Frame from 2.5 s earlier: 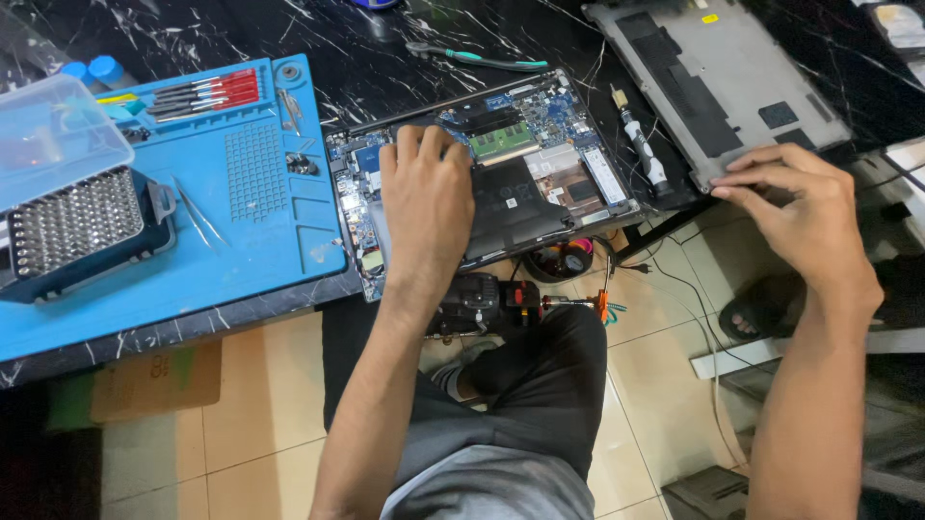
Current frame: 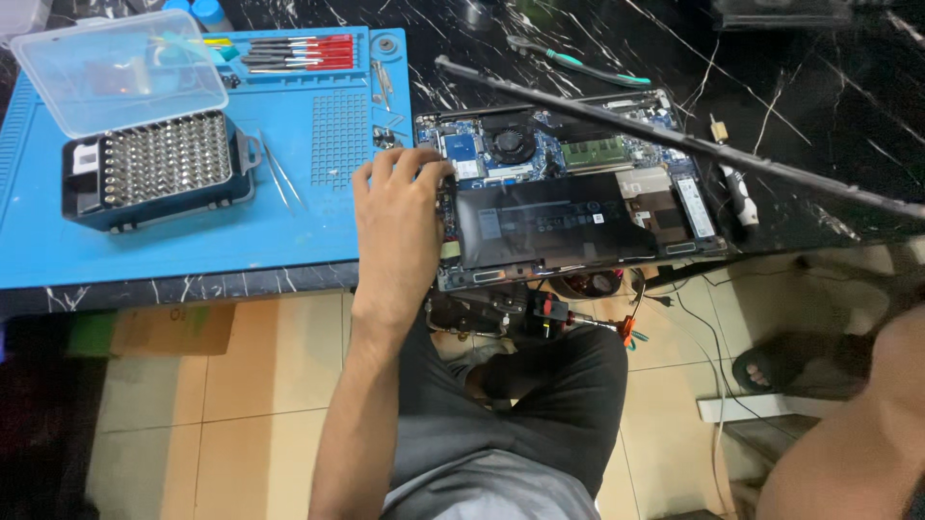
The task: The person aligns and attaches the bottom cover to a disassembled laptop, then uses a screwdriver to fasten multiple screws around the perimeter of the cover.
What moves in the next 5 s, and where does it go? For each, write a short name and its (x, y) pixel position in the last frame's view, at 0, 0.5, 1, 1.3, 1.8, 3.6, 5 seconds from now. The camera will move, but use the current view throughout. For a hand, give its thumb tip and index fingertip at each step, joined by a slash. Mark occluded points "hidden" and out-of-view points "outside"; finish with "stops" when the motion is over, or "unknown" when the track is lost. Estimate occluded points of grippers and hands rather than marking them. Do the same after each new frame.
black laptop bottom cover: hidden hidden (640, 132) (609, 152) (625, 145) (632, 143) (643, 151)
left hand: (429, 202)/(451, 180) (421, 209)/(452, 184) (410, 177)/(427, 138) (373, 182)/(405, 125) (401, 226)/(414, 202) (428, 239)/(427, 236) (406, 196)/(439, 143)

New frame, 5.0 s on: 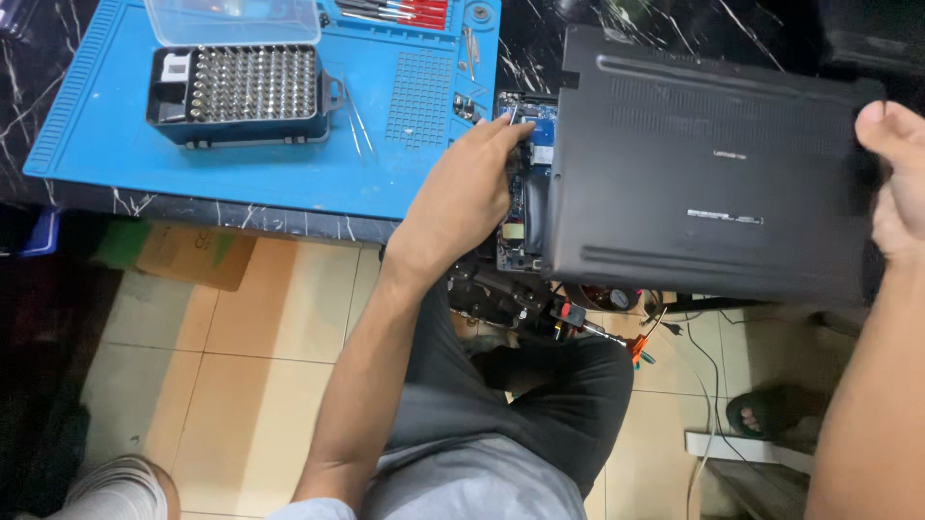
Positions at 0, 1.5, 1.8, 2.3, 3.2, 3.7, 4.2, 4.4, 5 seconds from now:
black laptop bottom cover: (715, 170) (664, 178) (663, 180) (650, 186) stops
left hand: (486, 167)/(529, 120) (500, 143)/(516, 101) (519, 132)/(503, 87) (483, 153)/(505, 106) (541, 202)/(511, 150) (539, 254)/(522, 174) (543, 256)/(528, 169) (542, 258)/(530, 172) (610, 254)/(554, 153)
right hand: (860, 109)/(859, 132) (790, 112)/(805, 101) (785, 114)/(802, 103) (762, 114)/(784, 111) (740, 148)/(762, 124) (736, 200)/(773, 158) (751, 204)/(777, 145) (750, 204)/(779, 145) (754, 206)/(789, 144)

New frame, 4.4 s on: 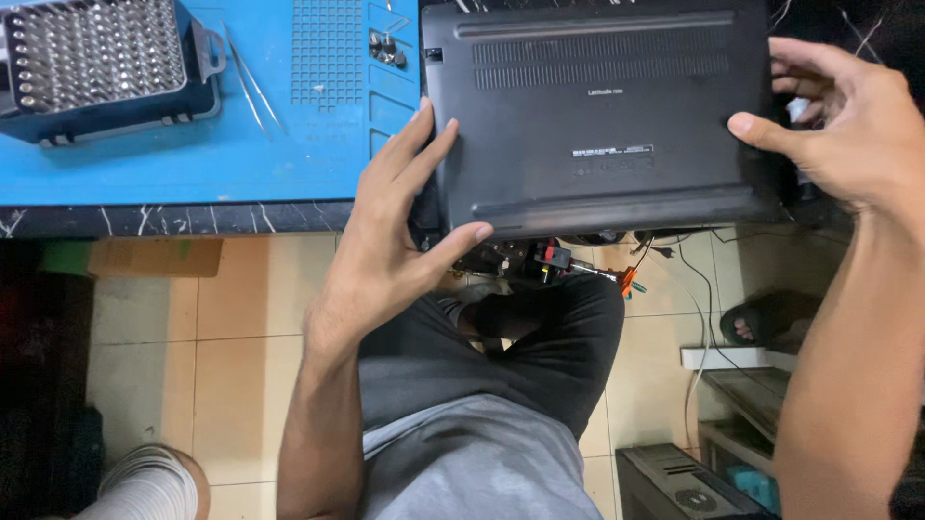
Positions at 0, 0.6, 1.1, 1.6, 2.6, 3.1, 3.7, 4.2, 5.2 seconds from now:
black laptop bottom cover: (604, 120) (604, 117) (607, 117) (599, 118) (600, 120) (594, 123) (593, 129) (599, 132) (598, 164)
black laptop: (604, 126) (604, 126) (604, 126) (604, 126) (604, 126) (604, 126) (604, 126) (599, 134) (597, 166)
left hand: (485, 228)/(455, 124) (566, 212)/(483, 95) (570, 216)/(501, 97) (569, 216)/(496, 101) (561, 218)/(466, 103) (556, 220)/(485, 117) (523, 243)/(483, 191) (453, 224)/(462, 211) (443, 210)/(408, 213)
right hand: (735, 123)/(770, 43) (740, 126)/(781, 41) (740, 127)/(784, 38) (734, 134)/(764, 50) (527, 149)/(519, 33) (507, 137)/(510, 16) (669, 162)/(770, 105) (671, 166)/(783, 108) (737, 207)/(700, 241)

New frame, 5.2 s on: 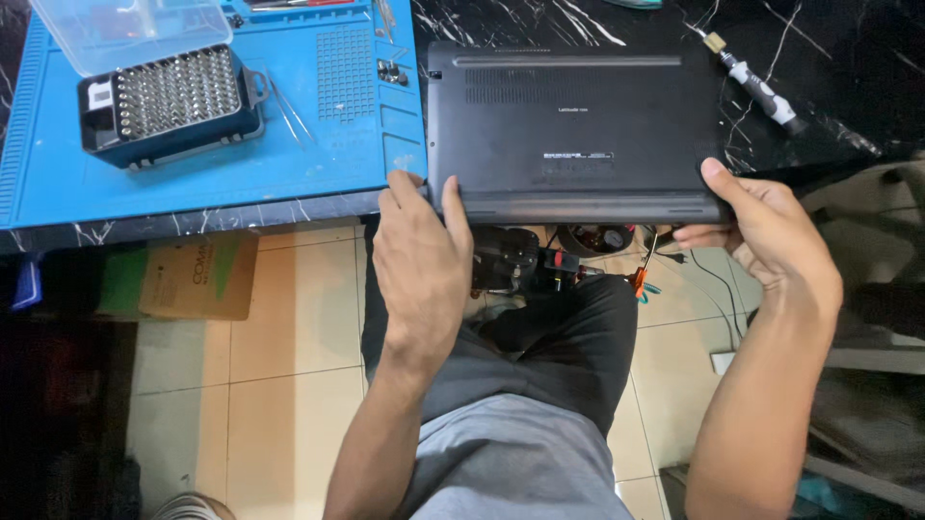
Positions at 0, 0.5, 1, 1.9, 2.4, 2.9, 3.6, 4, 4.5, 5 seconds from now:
black laptop bottom cover: (575, 136) (586, 137) (619, 85) (625, 92) (656, 47) (663, 70) (675, 74) (675, 90) (700, 69) (693, 72)
black laptop: (575, 139) (584, 140) (617, 86) (625, 89) (655, 43) (662, 60) (674, 59) (675, 75) (696, 57) (689, 57)
left hand: (450, 182)/(423, 188) (458, 179)/(436, 164) (442, 84)/(443, 66) (474, 54)/(466, 1) outside (488, 13)/outside outside (686, 10)/outside outside outside
right hand: (704, 163)/(680, 201) (718, 166)/(695, 195) (749, 174)/(728, 141) (775, 95)/(745, 65) (793, 72)/(789, 59) (808, 71)/(823, 58) (914, 23)/outside (922, 26)/(910, 13) (847, 32)/(906, 9) (844, 38)/(904, 21)

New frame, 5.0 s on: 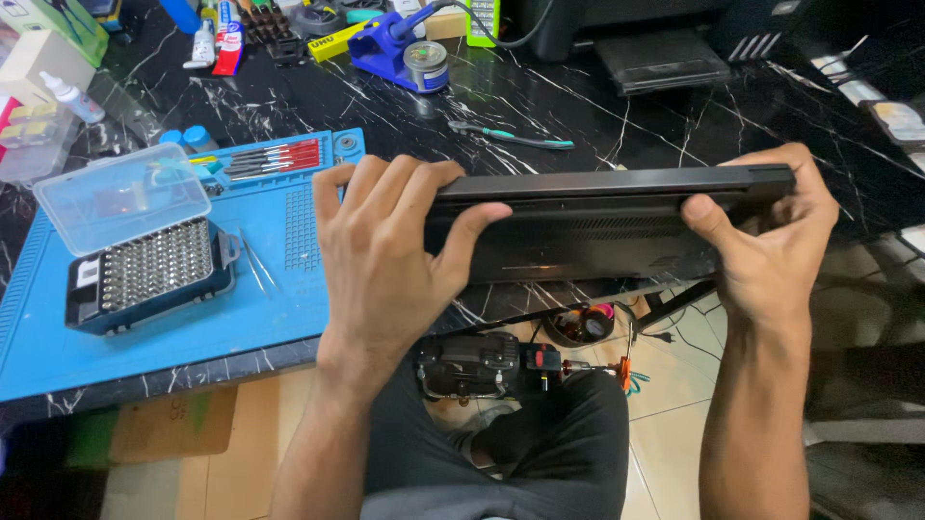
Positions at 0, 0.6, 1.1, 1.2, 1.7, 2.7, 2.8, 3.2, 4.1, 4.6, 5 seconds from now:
black laptop bottom cover: (571, 238) (574, 244) (575, 261) (577, 260) (571, 248) (530, 220) (532, 218) (562, 218) (547, 204) (542, 194) (551, 190)
black laptop: (571, 221) (573, 227) (573, 243) (575, 242) (569, 231) (529, 207) (530, 205) (562, 204) (548, 198) (542, 190) (551, 187)
left hand: (510, 204)/(461, 183) (530, 223)/(467, 198) (497, 254)/(345, 186) (462, 249)/(360, 190) (432, 222)/(394, 208) (479, 205)/(383, 165) (477, 202)/(385, 160) (544, 171)/(504, 124) (651, 155)/(608, 129) (648, 144)/(602, 107) (556, 148)/(471, 81)
right hand: (689, 199)/(734, 181) (691, 209)/(736, 183) (691, 239)/(740, 206) (691, 239)/(740, 207) (690, 214)/(748, 195) (540, 179)/(578, 165) (567, 175)/(594, 155) (600, 161)/(628, 137) (740, 157)/(700, 133) (676, 189)/(680, 178) (669, 204)/(663, 186)

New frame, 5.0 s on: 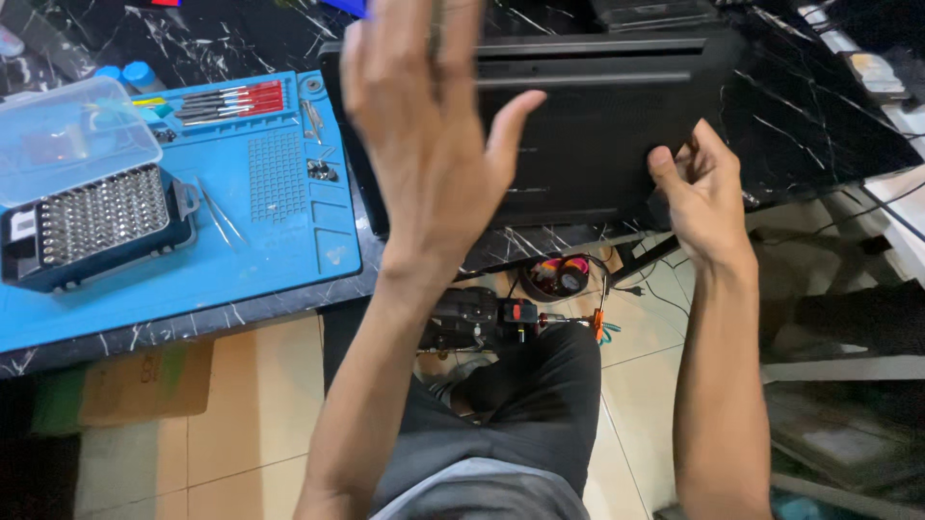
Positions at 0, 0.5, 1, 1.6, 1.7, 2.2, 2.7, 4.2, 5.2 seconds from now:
black laptop bottom cover: (535, 133) (519, 132) (516, 130) (514, 130) (516, 131) (515, 128) (495, 141) (473, 182) (475, 184)
black laptop: (535, 130) (519, 129) (515, 127) (513, 127) (515, 128) (514, 126) (495, 141) (473, 185) (475, 186)
black and white screwdriver: (616, 134) (616, 134) (616, 134) (616, 134) (616, 134) (616, 134) (616, 134) (616, 134) (686, 136)
left hand: (542, 83)/outside (361, 147)/(354, 122) (371, 166)/(366, 136) (382, 172)/(373, 146) (383, 173)/(374, 148) (391, 196)/(374, 160) (383, 212)/(396, 180) (412, 276)/(375, 216) (448, 263)/(444, 214)
right hand: (655, 146)/(649, 129) (652, 144)/(647, 102) (650, 135)/(648, 105) (646, 133)/(645, 100) (648, 135)/(646, 102) (648, 130)/(648, 101) (633, 114)/(620, 97) (573, 143)/(600, 132) (693, 143)/(702, 138)

